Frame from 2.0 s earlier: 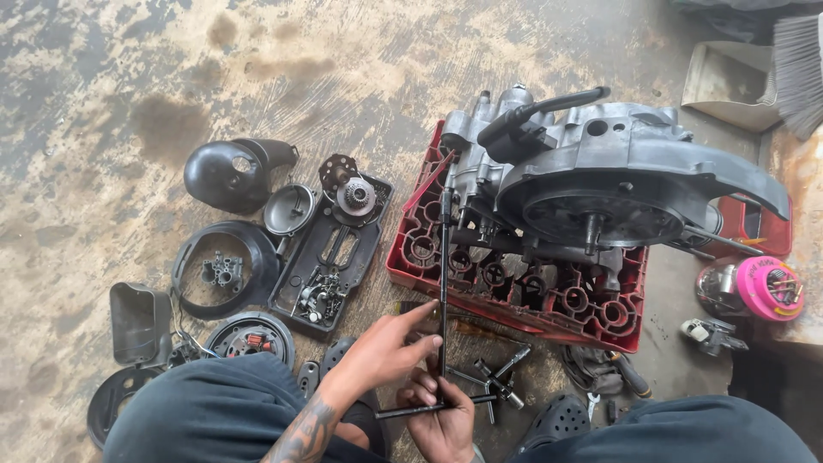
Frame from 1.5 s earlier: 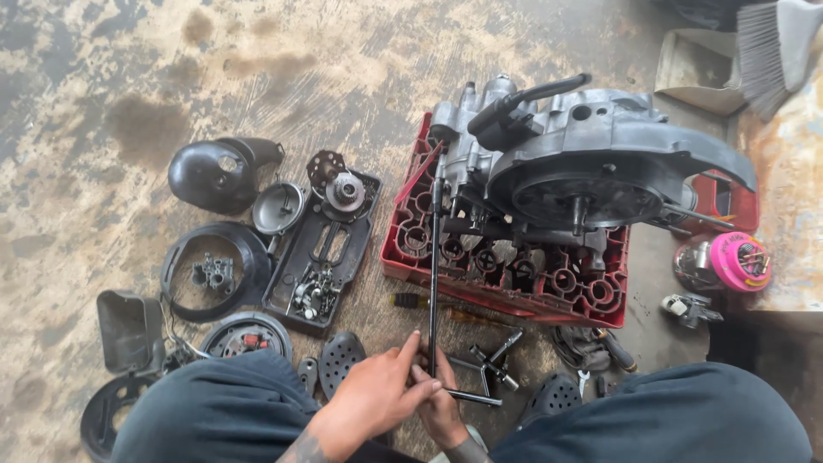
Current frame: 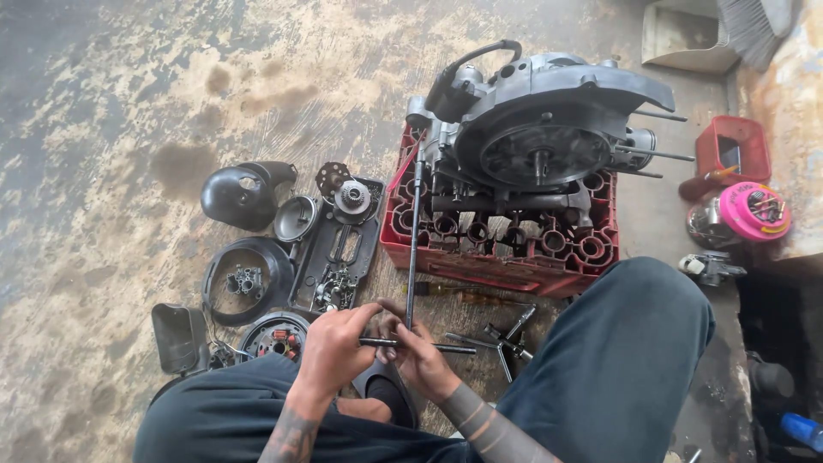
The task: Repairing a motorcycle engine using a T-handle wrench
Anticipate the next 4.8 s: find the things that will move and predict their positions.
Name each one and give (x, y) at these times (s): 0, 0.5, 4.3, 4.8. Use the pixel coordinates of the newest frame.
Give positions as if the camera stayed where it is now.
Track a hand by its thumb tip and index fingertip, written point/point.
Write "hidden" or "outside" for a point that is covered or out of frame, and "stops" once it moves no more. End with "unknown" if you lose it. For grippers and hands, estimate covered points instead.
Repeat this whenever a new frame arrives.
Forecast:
left hand: (364, 341)/(378, 306) (386, 343)/(391, 296) unknown

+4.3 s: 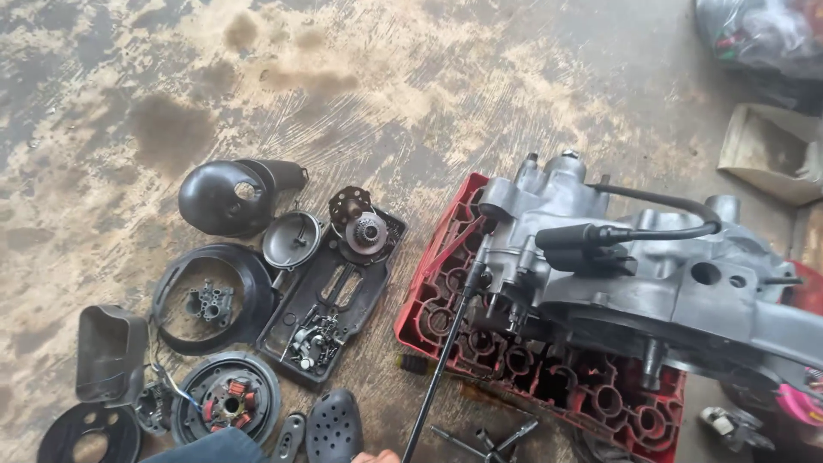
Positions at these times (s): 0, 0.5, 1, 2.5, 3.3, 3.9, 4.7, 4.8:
black T-handle socket wrench: hidden hidden (437, 381) (438, 384) (434, 394) (430, 406) (447, 433) (449, 436)

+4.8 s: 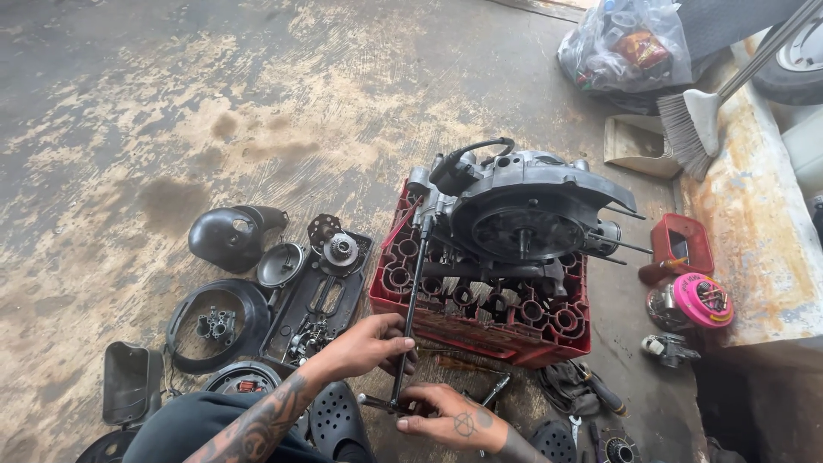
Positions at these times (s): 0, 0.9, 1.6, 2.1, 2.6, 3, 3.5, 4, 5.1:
black T-handle socket wrench: (410, 314) (419, 310) (420, 313) (436, 302) (422, 289) (419, 303) (422, 308) (432, 306) (418, 305)
left hand: (413, 340)/(412, 348) (420, 344)/(426, 343) (427, 342)/(425, 327) (458, 407)/(460, 417) (426, 408)/(402, 405) (404, 413)/(398, 411) (396, 422)/(386, 409) (432, 416)/(436, 415) (416, 425)/(427, 402)

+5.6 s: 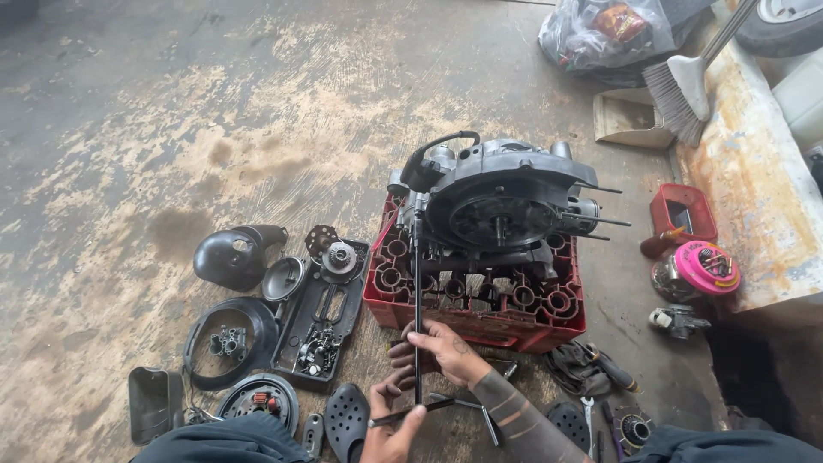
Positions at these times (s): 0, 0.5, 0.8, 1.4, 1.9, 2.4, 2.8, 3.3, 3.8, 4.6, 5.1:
black T-handle socket wrench: (418, 309) (448, 313) (445, 308) (438, 310) (438, 313) (434, 308) (424, 313) (421, 311) (420, 309) (406, 305) (405, 301)
left hand: (418, 405)/(399, 396) (448, 421)/(440, 389) (450, 412)/(446, 379) (439, 405)/(435, 374) (435, 423)/(422, 373) (411, 384)/(396, 365) (425, 423)/(381, 391) (385, 414)/(374, 412) (372, 413)/(378, 403) (391, 428)/(392, 403) unknown
right hand: (409, 334)/(406, 337) (435, 344)/(434, 348) (435, 339)/(433, 341) (431, 319)/(421, 314) (448, 390)/(420, 380) (431, 411)/(424, 426) (418, 408)/(420, 416) (417, 409)/(423, 417) (441, 409)/(428, 391) (435, 353)/(420, 337) (406, 355)/(382, 346)

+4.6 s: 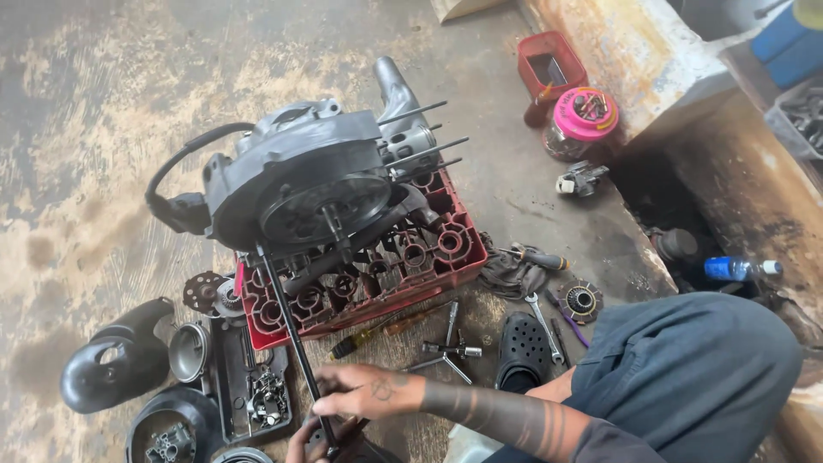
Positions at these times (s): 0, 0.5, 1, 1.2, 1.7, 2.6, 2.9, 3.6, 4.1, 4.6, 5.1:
black T-handle socket wrench: (294, 341) (271, 357) (302, 370) (395, 321) (392, 299) (402, 298) (403, 294) (412, 298) (398, 296) (396, 302) (409, 296)
right hand: (318, 406)/(314, 377) (296, 417)/(269, 420) (369, 438)/(357, 414) (432, 387)/(419, 353) (435, 360)/(423, 326) (433, 352)/(424, 317) (428, 338)/(416, 308) (419, 335)/(408, 314) (408, 331)/(396, 300) (442, 403)/(438, 393) (436, 380)/(460, 390)

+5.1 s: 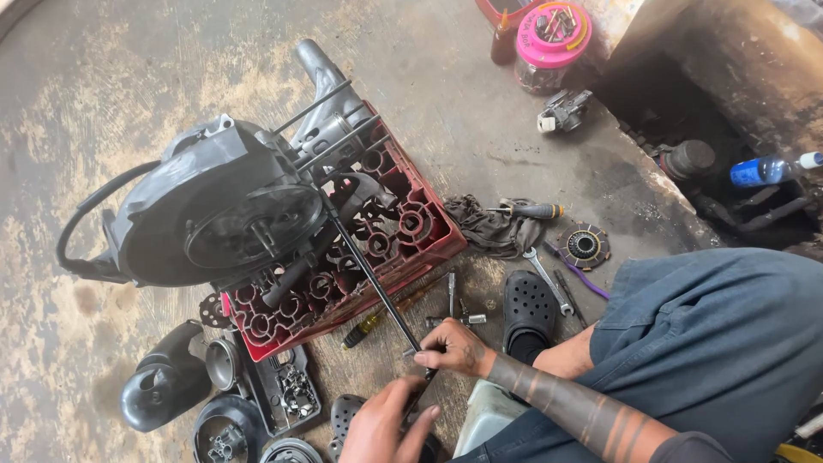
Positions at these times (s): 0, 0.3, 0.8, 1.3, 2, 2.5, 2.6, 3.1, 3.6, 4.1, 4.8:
black T-handle socket wrench: (374, 280) (371, 286) (375, 285) (380, 288) (378, 283) (389, 286) (386, 282) (393, 277) (379, 272) (378, 290) (391, 265)
left hand: (439, 410)/(423, 380) (427, 407)/(422, 393) (411, 405)/(409, 388) (422, 385)/(421, 378) (429, 380)/(423, 384) (429, 384)/(430, 383) (430, 385)/(430, 382) (447, 364)/(436, 361) (420, 327)/(422, 333) (399, 324)/(401, 323) (416, 306)/(423, 300)
right hand: (416, 358)/(445, 362) (408, 368)/(439, 369) (401, 356)/(448, 357) (409, 346)/(451, 349) (405, 345)/(454, 361) (410, 344)/(456, 349) (410, 345)/(455, 351) (438, 358)/(445, 346) (413, 379)/(417, 349) (438, 365)/(414, 356) (436, 349)/(451, 314)

